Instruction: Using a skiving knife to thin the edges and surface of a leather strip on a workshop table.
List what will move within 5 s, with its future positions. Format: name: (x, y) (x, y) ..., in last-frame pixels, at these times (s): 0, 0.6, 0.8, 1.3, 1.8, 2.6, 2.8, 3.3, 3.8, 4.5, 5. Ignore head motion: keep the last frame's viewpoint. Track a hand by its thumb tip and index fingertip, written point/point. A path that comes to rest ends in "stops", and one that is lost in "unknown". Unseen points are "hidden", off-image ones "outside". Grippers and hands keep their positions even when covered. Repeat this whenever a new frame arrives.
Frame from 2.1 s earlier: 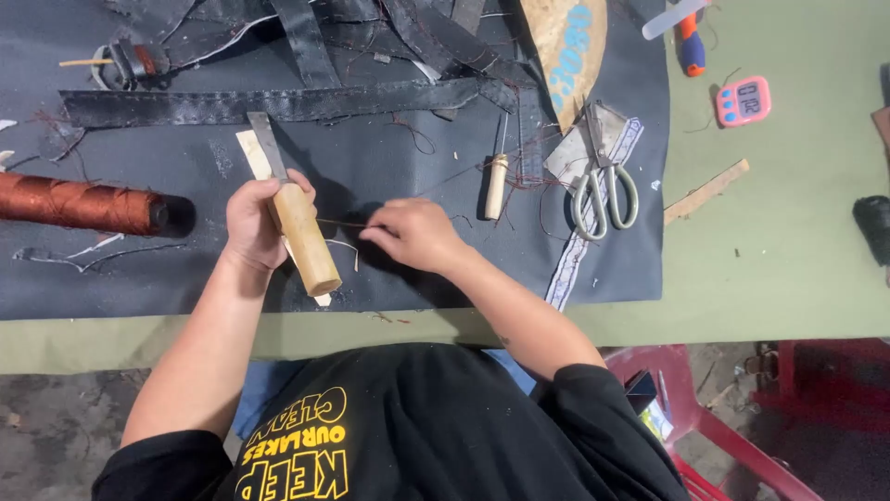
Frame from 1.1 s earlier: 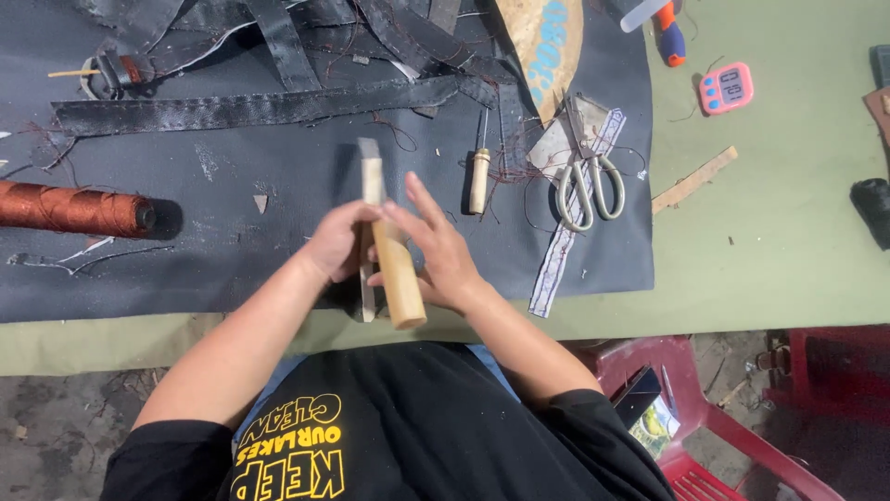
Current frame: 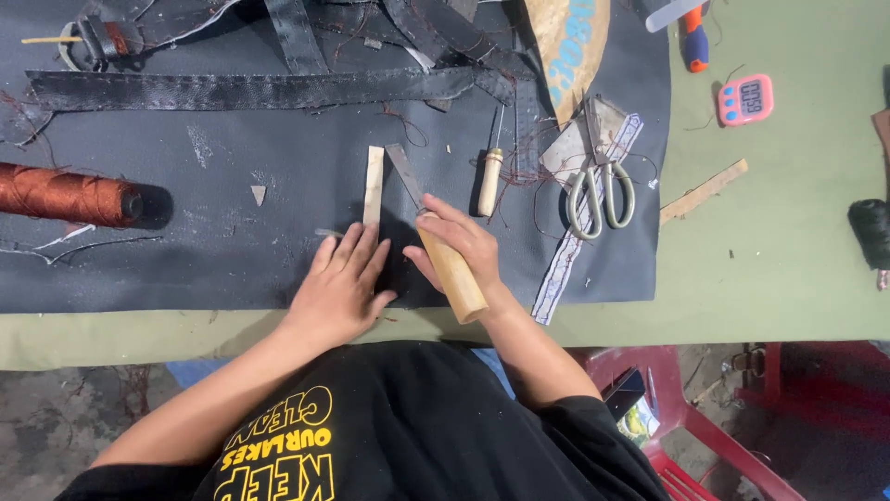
wooden-handled skiving knife: (435, 241) (441, 276) (434, 279) (428, 279) (424, 279) (425, 278) (425, 275) (427, 294) (428, 300) (427, 292) (429, 276)
pale leather strip with pointed end: (373, 216) (373, 216) (373, 216) (373, 216) (373, 216) (373, 216) (373, 216) (373, 216) (373, 216) (373, 216) (367, 252)
thin curved pale leather trimming: (332, 246) (332, 246) (332, 246) (332, 246) (332, 246) (332, 246) (332, 246) (332, 246) (292, 248) hidden hidden
left hand: (393, 294)/(387, 242) (336, 252)/(337, 230) (357, 247)/(356, 233) (248, 201)/(245, 200) (348, 258)/(327, 226) (231, 264)/(247, 253) (266, 259)/(286, 253) (290, 270)/(291, 242) (293, 248)/(289, 257) outside (391, 332)/(401, 301)
right hand: (405, 250)/(416, 222) (413, 284)/(422, 261) (406, 287)/(414, 264) (400, 293)/(410, 269) (396, 293)/(409, 268) (398, 296)/(410, 271) (399, 291)/(411, 267) (403, 302)/(410, 280) (402, 312)/(412, 288) (403, 305)/(413, 279) (400, 286)/(414, 256)

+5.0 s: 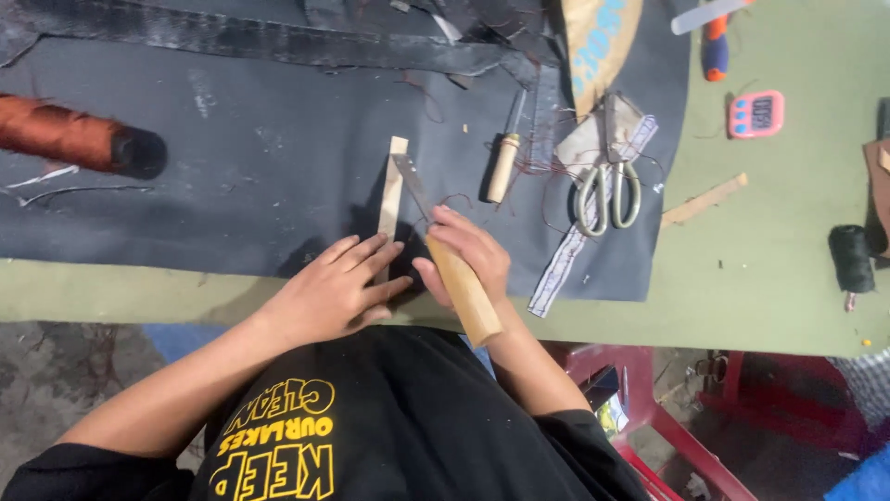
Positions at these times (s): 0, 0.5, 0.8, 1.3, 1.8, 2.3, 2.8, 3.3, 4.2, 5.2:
wooden-handled skiving knife: (444, 255) (450, 247) (432, 241) (421, 254) (429, 266) (428, 280) (426, 285) (423, 277) (421, 277) (431, 267)
pale leather strip with pointed end: (388, 223) (386, 225) (395, 209) stops
left hand: (392, 309)/(406, 279) (381, 323)/(395, 265) (406, 302)/(403, 252) stops
right hand: (414, 262)/(430, 233) (418, 247)/(430, 227) (400, 243)/(409, 219) (395, 257)/(400, 243) (399, 269)/(404, 251) (399, 283)/(401, 265) (397, 287)/(398, 271) (395, 281)/(395, 266) (394, 283)/(396, 267) (400, 266)/(402, 246)

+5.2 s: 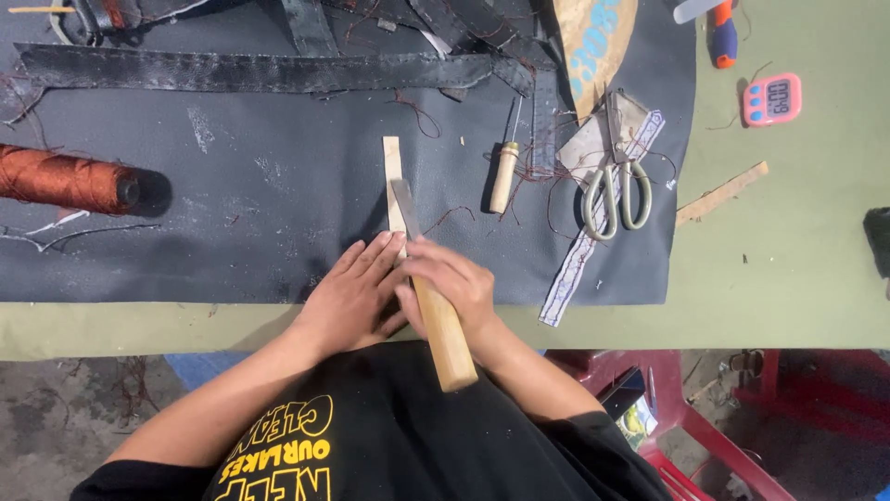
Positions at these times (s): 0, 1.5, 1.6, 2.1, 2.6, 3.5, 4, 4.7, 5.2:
wooden-handled skiving knife: (428, 288) (411, 265) (412, 265) (412, 251) (482, 276) (412, 289) (421, 311) (420, 289) (416, 274)
pale leather strip with pointed end: (396, 220) (393, 218) (392, 217) (394, 219) (392, 203) (384, 191) stops
left hand: (406, 322)/(409, 263) (411, 317)/(407, 262) (413, 316)/(408, 260) (418, 320)/(414, 270) (401, 304)/(384, 288) (394, 305)/(400, 255) (393, 305)/(398, 260) stops
right hand: (397, 290)/(399, 269) (381, 270)/(383, 255) (380, 270)/(384, 254) (382, 253)/(386, 237) (454, 277)/(462, 254) (382, 292)/(384, 279) (386, 310)/(390, 296) (389, 290)/(391, 277) (386, 279)/(392, 267)

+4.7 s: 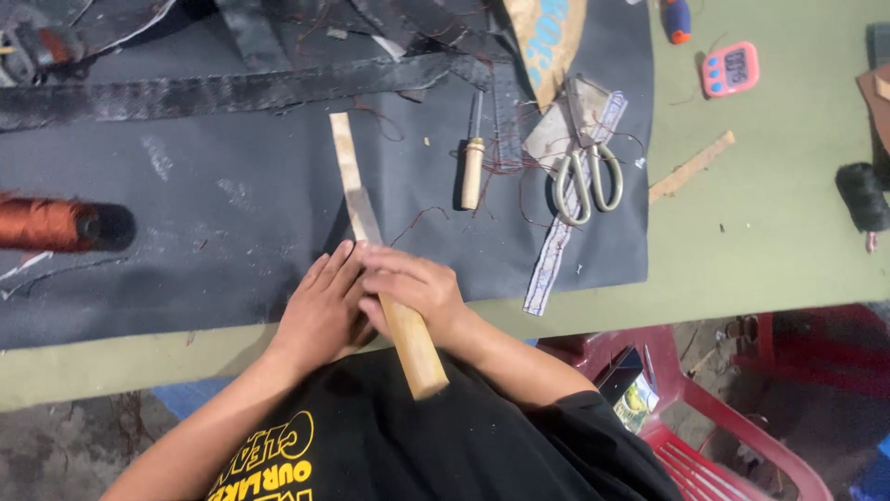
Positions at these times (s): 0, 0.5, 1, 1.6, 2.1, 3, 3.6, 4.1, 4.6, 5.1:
wooden-handled skiving knife: (392, 296) (387, 282) (381, 276) (386, 275) (390, 278) (393, 298) (390, 278) (392, 289) (401, 312) (404, 317)
left hand: (374, 317)/(375, 265) (376, 317)/(370, 268) (375, 314)/(369, 269) (377, 308)/(372, 266) (370, 311)/(374, 261) (359, 301)/(372, 259) (357, 317)/(374, 260) (358, 317)/(369, 264) (363, 301)/(368, 271) (360, 297)/(360, 280)
right hand: (361, 300)/(362, 287) (357, 290)/(362, 277) (349, 284)/(351, 269) (353, 280)/(356, 266) (356, 277)/(356, 261) (361, 295)/(362, 284) (358, 279)/(357, 260) (361, 293)/(361, 274) (374, 322)/(374, 307) (380, 327)/(381, 315)

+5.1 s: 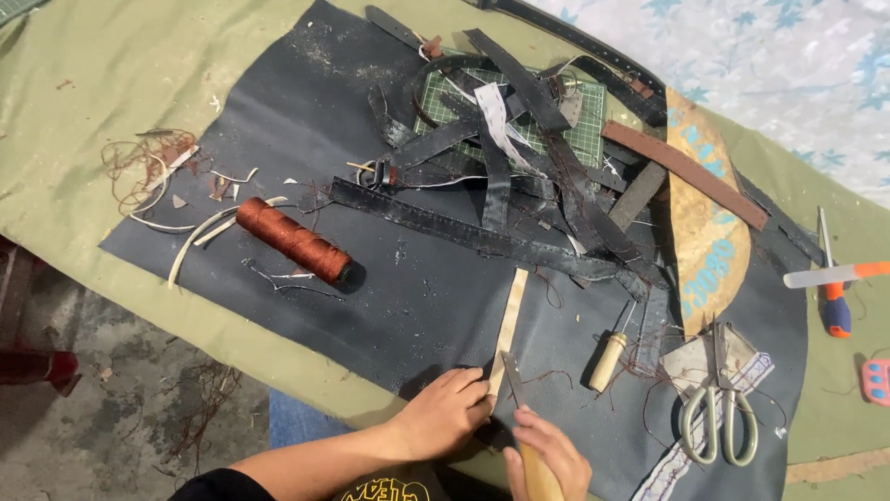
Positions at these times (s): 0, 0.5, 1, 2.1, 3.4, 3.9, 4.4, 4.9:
wooden-handled skiving knife: (530, 445) (525, 447) (529, 453) (542, 452) (533, 422) (519, 436) (669, 458) (667, 481)
pale leather strip with pointed end: (505, 341) (503, 338) (506, 336) (511, 330) (513, 325) (511, 325) (516, 325) (513, 332)
left hand: (483, 412)/(489, 398) (482, 411)/(484, 400) (483, 412)/(485, 403) (466, 415)/(487, 396) (486, 411)/(492, 398) (485, 414)/(493, 398) (453, 375)/(472, 364) (497, 324)/(537, 324)
right hand: (507, 443)/(511, 432) (500, 445)/(503, 435) (500, 453)/(508, 437) (516, 444)/(524, 428) (505, 409)/(512, 395) (489, 423)/(496, 411) (659, 433)/(651, 415) (667, 474)/(664, 453)

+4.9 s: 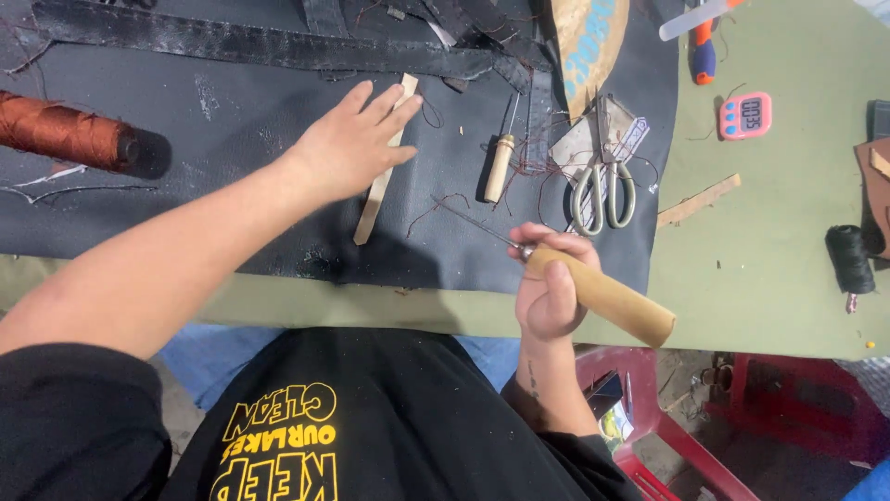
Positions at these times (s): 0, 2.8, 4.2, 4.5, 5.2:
wooden-handled skiving knife: (553, 267) hidden (415, 287) (413, 303) (445, 267)
pale leather strip with pointed end: (382, 167) (367, 194) (378, 184) (379, 173) (382, 160)
left hand: (366, 163)/(412, 151) (425, 287)/(430, 284) (384, 298)/(377, 252) (383, 296)/(377, 253) (388, 244)/(381, 204)

